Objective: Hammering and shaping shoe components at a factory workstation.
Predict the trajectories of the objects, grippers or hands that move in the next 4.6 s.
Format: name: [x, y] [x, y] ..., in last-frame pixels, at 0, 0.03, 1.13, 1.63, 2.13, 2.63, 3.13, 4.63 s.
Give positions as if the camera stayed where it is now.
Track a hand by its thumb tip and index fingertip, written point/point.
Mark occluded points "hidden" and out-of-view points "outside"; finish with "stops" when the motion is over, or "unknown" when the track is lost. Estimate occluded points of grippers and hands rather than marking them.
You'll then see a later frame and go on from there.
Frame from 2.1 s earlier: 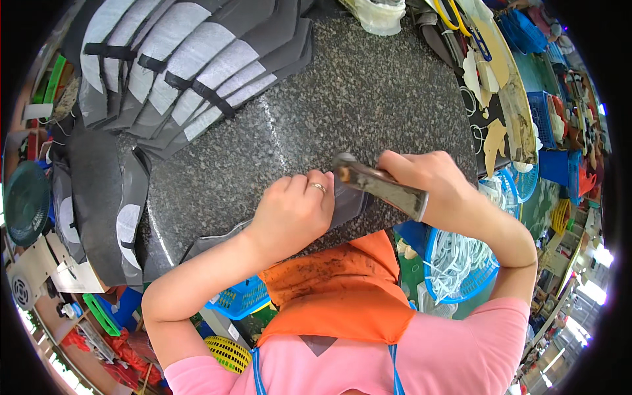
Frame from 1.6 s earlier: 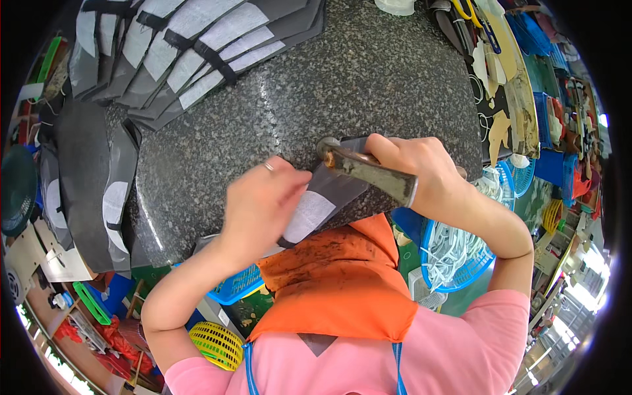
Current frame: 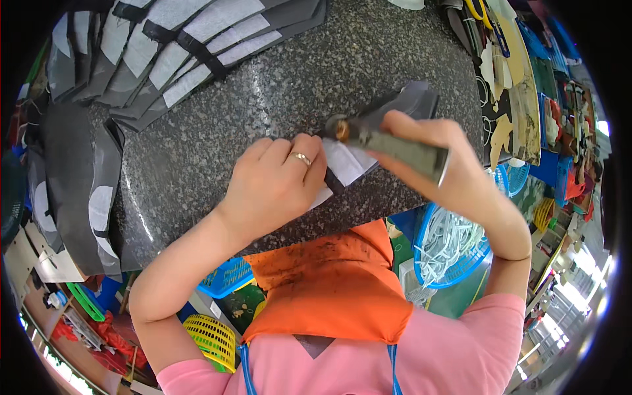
metal hammer with wooden handle: [387, 145] [389, 138] [319, 197] [290, 212] [272, 219] [448, 81] [398, 87] [367, 164]
dark gray shoe upper piece with white patch: [338, 173] [336, 171] [299, 195] [287, 211] [286, 221] [314, 172] hidden hidden
dark gray shoe upper piece with white patch: [103, 202] [103, 202] [103, 202] [103, 202] [103, 202] [103, 202] [103, 202] [269, 215]
left hand: [304, 162]/[313, 144] [303, 164]/[315, 145] [248, 204]/[250, 198] [234, 224]/[231, 216] [227, 235]/[224, 230] [309, 210]/[302, 159] unknown
right hand: [384, 147]/[387, 132] [384, 148]/[387, 133] [311, 200]/[330, 182] [283, 217]/[306, 194] [258, 218]/[287, 200] [418, 90]/[434, 71] [386, 94]/[405, 72] [373, 173]/[384, 157]

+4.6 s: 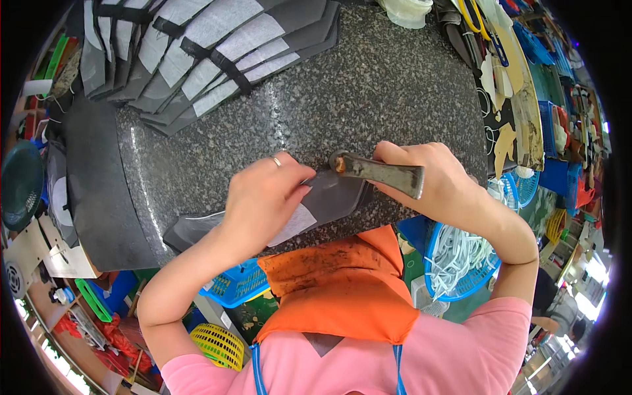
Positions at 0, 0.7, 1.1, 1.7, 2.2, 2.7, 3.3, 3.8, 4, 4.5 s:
metal hammer with wooden handle: [377, 173] [403, 157] [401, 148] [406, 141] [380, 168] [353, 188] [326, 214] [295, 235] [291, 219] [361, 149]
dark gray shoe upper piece with white patch: [286, 219] [311, 205] [335, 189] [350, 167] [339, 176] [311, 187] [311, 183] [315, 179] [310, 199] outside
left hand: [303, 190]/[307, 178] [323, 159]/[298, 164] [311, 177]/[319, 166] [330, 152]/[330, 150] [309, 164]/[317, 147] [285, 184]/[288, 174] [264, 210]/[267, 205] [249, 223]/[248, 216] [243, 227]/[235, 222] [295, 248]/[259, 196]
right hand: [382, 181]/[393, 166] [392, 168]/[404, 159] [399, 158]/[408, 145] [401, 139]/[407, 128] [368, 160]/[394, 153] [344, 179]/[364, 167] [322, 204]/[332, 189] [295, 219]/[311, 201] [269, 218]/[304, 200] [333, 144]/[338, 129]

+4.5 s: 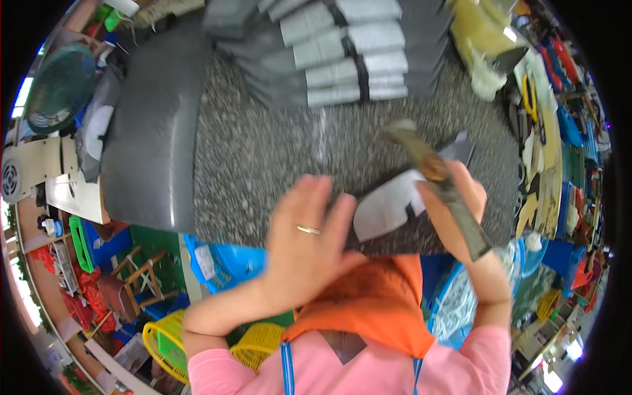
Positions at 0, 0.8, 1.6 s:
metal hammer with wooden handle: [441, 186] [494, 150] [480, 147]
bunch of dark gray shoe upper pieces: [96, 123] [96, 123] [117, 136]
left hand: [350, 257]/[347, 198] [129, 85]/[97, 83] [121, 158]/[100, 135]
right hand: [421, 175]/[428, 165] [475, 159]/[482, 146] [466, 155]/[472, 142]

